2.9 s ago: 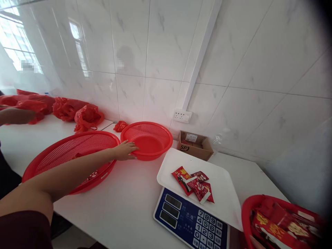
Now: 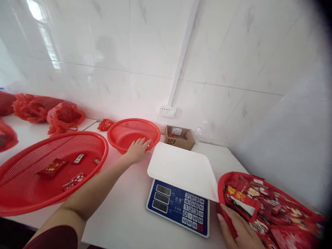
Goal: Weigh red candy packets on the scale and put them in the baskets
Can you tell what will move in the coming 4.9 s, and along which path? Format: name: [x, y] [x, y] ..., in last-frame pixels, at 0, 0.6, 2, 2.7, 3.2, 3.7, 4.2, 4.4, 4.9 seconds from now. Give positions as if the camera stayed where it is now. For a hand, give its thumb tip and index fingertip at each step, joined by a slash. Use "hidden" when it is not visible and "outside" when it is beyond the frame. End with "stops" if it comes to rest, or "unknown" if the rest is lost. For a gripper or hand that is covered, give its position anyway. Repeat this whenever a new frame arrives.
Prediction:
pinkish-red square candy packet: hidden hidden [249, 187] [194, 175] [194, 175] [176, 169] stops
red and yellow candy packet: hidden hidden hidden [238, 198] [207, 170] [195, 165] stops
left hand: [151, 150]/[151, 141] [150, 177]/[154, 170] [147, 174]/[151, 172] stops
right hand: [219, 217]/[220, 206] [256, 227]/[253, 213] [265, 187]/[260, 179] [240, 205]/[240, 193] [201, 178]/[202, 167] [179, 176]/[181, 164] [257, 214]/[255, 201] [238, 212]/[237, 197] [240, 203]/[232, 194]

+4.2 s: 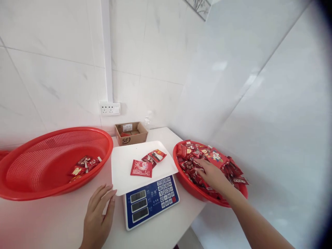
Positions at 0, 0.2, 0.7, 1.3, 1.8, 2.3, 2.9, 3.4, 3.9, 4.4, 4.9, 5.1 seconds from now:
pinkish-red square candy packet: [142, 168] [142, 168] [142, 168] [142, 168] [142, 168] [142, 168] [142, 168] [134, 169] stops
red and yellow candy packet: [156, 156] [156, 156] [156, 156] [156, 156] [156, 156] [156, 156] [156, 156] [140, 155] [146, 156] stops
small dark red candy packet: hidden hidden [187, 163] [168, 164] [166, 158] [160, 166] [158, 168] [156, 169] stops
right hand: [198, 167]/[194, 159] [190, 172]/[185, 162] [188, 166]/[183, 162] [167, 161]/[164, 159] [164, 161]/[163, 157] [160, 164]/[159, 158] [152, 167]/[153, 155] [137, 170]/[138, 158] [147, 165]/[147, 157] [157, 161]/[156, 159] [158, 163]/[157, 162] [169, 177]/[169, 173]

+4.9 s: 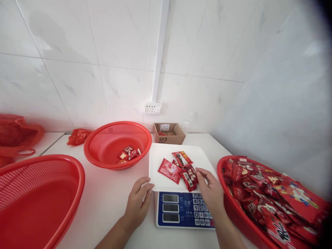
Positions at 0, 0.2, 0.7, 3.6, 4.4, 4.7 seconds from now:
pinkish-red square candy packet: [170, 170] [170, 170] [170, 170] [170, 170] [174, 169] [147, 153]
left hand: [148, 190]/[154, 187] [149, 190]/[154, 186] [149, 190]/[154, 186] [70, 174]/[90, 163] [182, 180]/[175, 164] [151, 150]/[148, 150]
right hand: [197, 172]/[195, 170] [209, 192]/[209, 187] [213, 207]/[212, 201] [212, 212]/[210, 202] stops

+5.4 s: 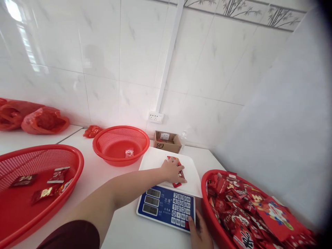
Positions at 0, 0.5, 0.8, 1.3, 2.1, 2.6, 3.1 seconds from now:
red and yellow candy packet: [173, 161] [169, 157] [145, 140] [120, 155] stops
small dark red candy sachet: [166, 168] [166, 168] [166, 168] [168, 169] [130, 151] stops
left hand: [187, 182]/[183, 168] [174, 154]/[172, 153] [150, 141]/[148, 141] [165, 168]/[167, 162] [140, 165]/[144, 158] [137, 176]/[137, 164] [136, 173]/[136, 163]
right hand: [190, 214]/[193, 209] [192, 214]/[193, 209] [191, 215]/[193, 209] [190, 215]/[193, 209] [193, 216]/[193, 210] [197, 232]/[197, 216] [227, 223]/[229, 212]

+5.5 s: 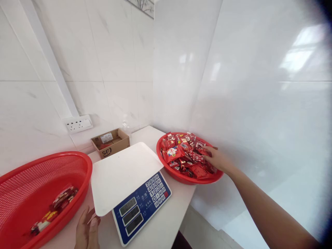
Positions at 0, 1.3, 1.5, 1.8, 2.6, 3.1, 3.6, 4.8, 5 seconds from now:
plain red candy packet: [209, 152] [130, 172] stops
red polka-dot candy packet: hidden hidden hidden hidden [196, 151] [182, 139] [125, 178] [124, 186] [124, 186]
narrow red polka-dot candy: hidden hidden hidden hidden hidden [188, 138] [132, 162] [137, 162] [133, 163]
left hand: [94, 216]/[85, 206] [95, 218]/[90, 206] [94, 218]/[88, 206] [96, 218]/[90, 206] [95, 218]/[89, 206] [94, 219]/[92, 207] stops
right hand: [204, 154]/[200, 147] [195, 173]/[193, 162] [197, 170]/[191, 163] [203, 160]/[195, 155] [197, 154]/[192, 148] [182, 140]/[184, 132] [127, 169]/[129, 162] [131, 160]/[131, 160] [133, 156]/[130, 155]

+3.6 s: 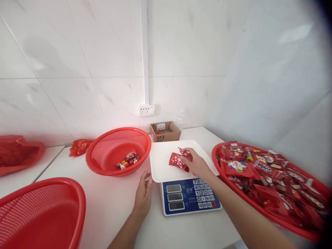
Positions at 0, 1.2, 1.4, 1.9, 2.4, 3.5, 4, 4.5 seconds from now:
red polka-dot candy packet: [179, 163] [177, 168] [177, 168] [177, 168] [177, 168] [177, 168] [177, 168] [172, 167]
small dark red candy: hidden hidden hidden hidden hidden [294, 173] [195, 163] hidden
right hand: [181, 156]/[182, 151] [185, 150]/[183, 150] [187, 148]/[183, 146] [187, 161]/[182, 155] [294, 184]/[289, 173] [276, 169]/[276, 169] [189, 163]/[190, 152] [175, 165]/[174, 152]

